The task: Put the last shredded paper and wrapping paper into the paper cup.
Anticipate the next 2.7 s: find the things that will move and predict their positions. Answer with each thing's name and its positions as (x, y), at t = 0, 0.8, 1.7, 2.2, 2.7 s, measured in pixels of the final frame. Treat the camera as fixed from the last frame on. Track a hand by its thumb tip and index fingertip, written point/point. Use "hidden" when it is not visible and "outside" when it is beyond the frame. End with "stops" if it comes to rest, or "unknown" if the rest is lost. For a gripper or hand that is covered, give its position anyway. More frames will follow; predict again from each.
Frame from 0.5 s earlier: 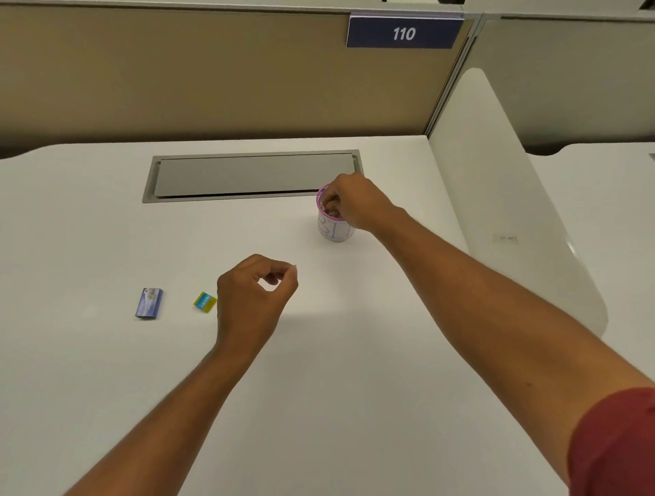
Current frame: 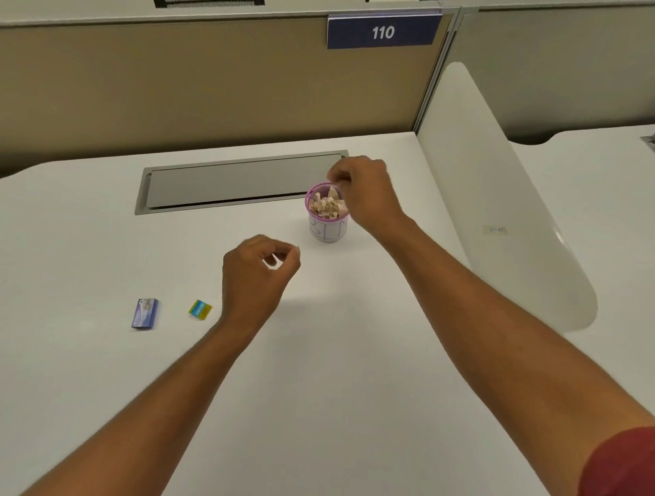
blue and white wrapper: (145, 313) (145, 313) (118, 320) (191, 287) (254, 260)
small yellow-green and blue wrapper: (201, 309) hidden (171, 316) (312, 203) hidden
left hand: (294, 251)/(294, 261) (282, 218)/(286, 209) (152, 323)/(143, 300) (219, 290)/(209, 268) (267, 265)/(259, 249)
right hand: (351, 184)/(336, 182) (349, 267)/(337, 257) (198, 316)/(199, 302) (326, 205)/(331, 195) (358, 198)/(354, 193)

